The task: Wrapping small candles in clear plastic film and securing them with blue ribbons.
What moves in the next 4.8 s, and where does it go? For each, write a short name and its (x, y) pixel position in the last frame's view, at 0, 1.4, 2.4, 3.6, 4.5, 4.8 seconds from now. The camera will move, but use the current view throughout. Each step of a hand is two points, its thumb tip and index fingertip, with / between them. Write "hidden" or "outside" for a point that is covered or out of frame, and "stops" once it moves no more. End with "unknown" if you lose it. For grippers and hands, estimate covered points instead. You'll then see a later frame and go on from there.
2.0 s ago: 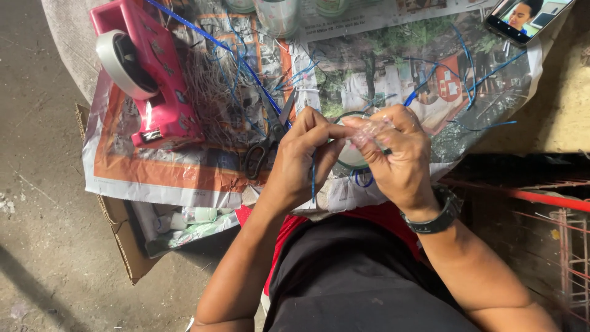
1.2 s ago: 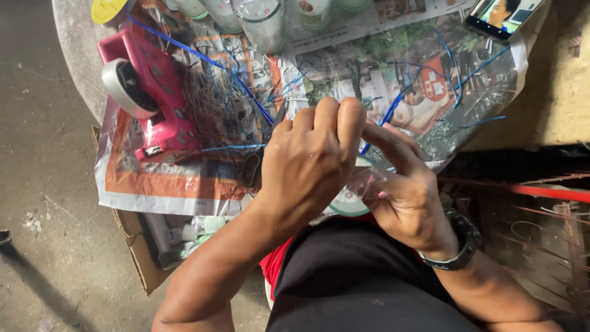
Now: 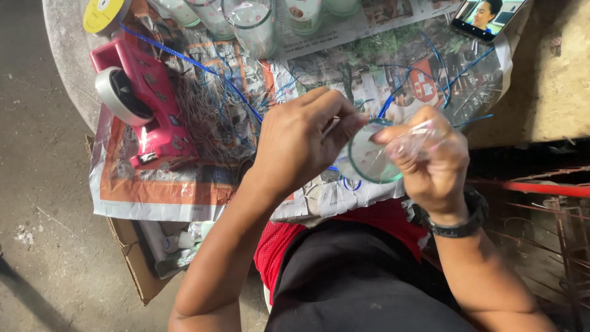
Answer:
glass candle in clear film: (376, 152) (350, 129) (340, 108) (346, 136) (336, 149) (331, 147)
thin blue tying string: hidden hidden (345, 157) (323, 134) (337, 160) (327, 160)
left hand: (362, 119)/(345, 123) (320, 170)/(322, 177) (359, 166)/(367, 165) (314, 137)/(330, 147) (345, 203)/(335, 199) (328, 188)/(325, 196)
right hand: (394, 149)/(382, 140) (381, 127)/(364, 132) (367, 111)/(352, 106) (357, 133)/(347, 121) (349, 132)/(349, 122) (343, 160)/(333, 150)

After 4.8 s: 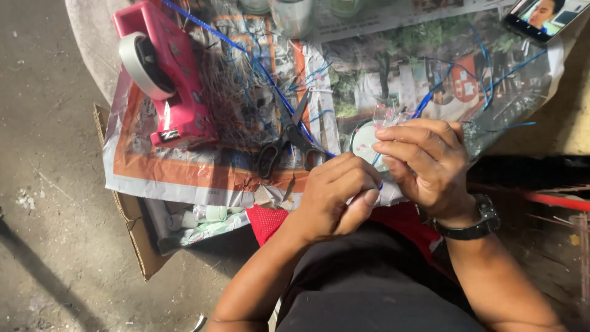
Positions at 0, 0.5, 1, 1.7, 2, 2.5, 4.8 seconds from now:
glass candle in clear film: (373, 144) (377, 150) (387, 147) (389, 155) (392, 157) (377, 153) (377, 153)
thin blue tying string: (376, 160) (410, 155) (425, 145) (405, 132) (397, 127) (380, 121) hidden
left hand: (376, 190)/(368, 197) (375, 152)/(373, 132) (392, 164)/(394, 158) (393, 135)/(391, 135) (390, 143)/(390, 152) (377, 124)/(361, 120) (387, 138)/(385, 134)
right hand: (388, 160)/(376, 148) (382, 141)/(385, 144) (396, 130)/(394, 134) (407, 137)/(406, 139) (394, 167)/(405, 142) (416, 196)/(419, 202) unknown

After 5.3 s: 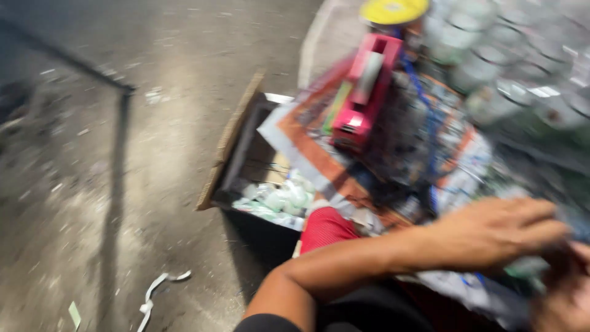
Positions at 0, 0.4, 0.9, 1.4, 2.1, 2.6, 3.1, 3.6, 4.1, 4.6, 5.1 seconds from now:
black-handled scissors: (406, 189) (406, 189) (406, 189) (406, 189) (406, 189) (435, 193) (420, 195) (430, 210) (475, 290) (501, 289) (412, 241)
thin blue tying string: hidden (569, 249) (568, 258) (541, 248) (535, 229) (536, 240) (577, 261) outside outside outside outside
left hand: (546, 254)/(550, 241) (555, 251)/(544, 256) (547, 245)/(532, 234) (518, 199)/(497, 194) (425, 206)/(425, 192) (423, 220)/(431, 176) (398, 211)/(415, 184) (422, 232)/(441, 213) (448, 330)/(468, 296) (472, 329)/(485, 310) (367, 259)/(396, 235)

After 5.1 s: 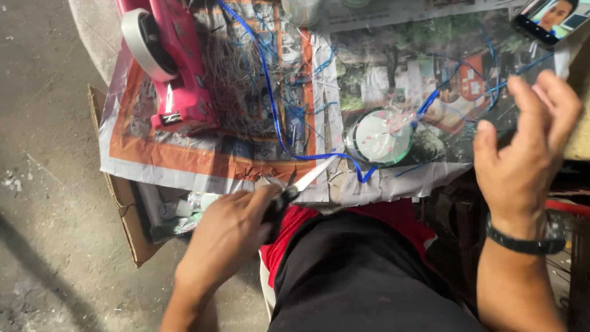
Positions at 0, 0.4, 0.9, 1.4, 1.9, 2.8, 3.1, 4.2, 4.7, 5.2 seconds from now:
black-handled scissors: (290, 194) (307, 174) (277, 189) stops
long blue ribbon: (274, 106) (274, 106) (297, 143) (354, 141) (407, 75) (326, 120) (335, 118) (299, 154) (308, 165) hidden
thin blue tying string: (463, 132) (479, 122) (479, 122) (479, 122) hidden hidden hidden hidden hidden hidden
left hand: (270, 231)/(281, 193) (279, 198)/(286, 178) (380, 226)/(383, 191) (351, 156)/(348, 121) (388, 77)/(377, 74) (400, 151)/(397, 147) (403, 145)/(402, 143) unknown
right hand: (479, 123)/(498, 91) (357, 181)/(378, 170) (360, 224)/(370, 216) (430, 195)/(423, 186) (420, 69)/(421, 72) (414, 137)/(412, 99) (395, 135)/(393, 126) (423, 150)/(454, 147) unknown

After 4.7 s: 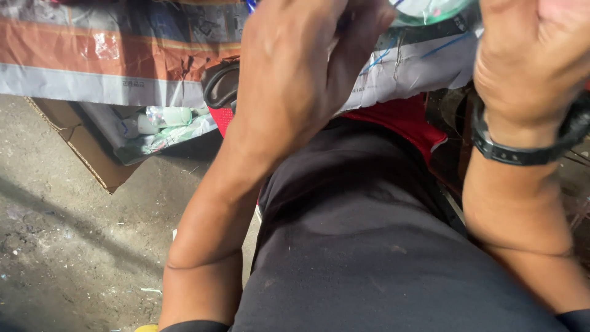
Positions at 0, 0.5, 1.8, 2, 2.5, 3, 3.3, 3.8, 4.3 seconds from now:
black-handled scissors: (222, 86) (222, 86) (258, 104) (235, 153) (408, 103) (456, 23) outside outside outside
long blue ribbon: (251, 5) hidden outside outside outside outside (382, 6) stops
left hand: (379, 20)/(365, 29) (392, 29)/(360, 26) (225, 143)/(231, 81) (228, 186)/(243, 134) (397, 182)/(400, 115) (426, 118)/(448, 50) (280, 75)/outside unknown

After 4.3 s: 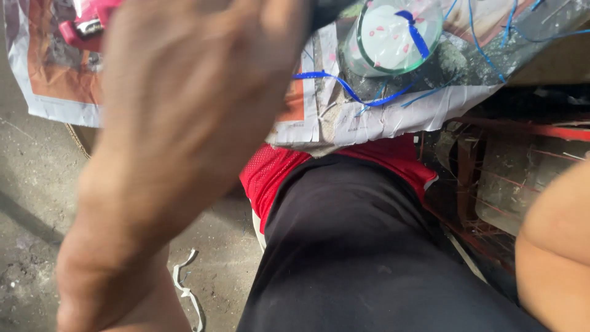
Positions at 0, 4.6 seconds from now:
black-handled scissors: (327, 11) (241, 60)
left hand: (223, 89)/(229, 32) outside
right hand: (516, 81)/(476, 27) outside

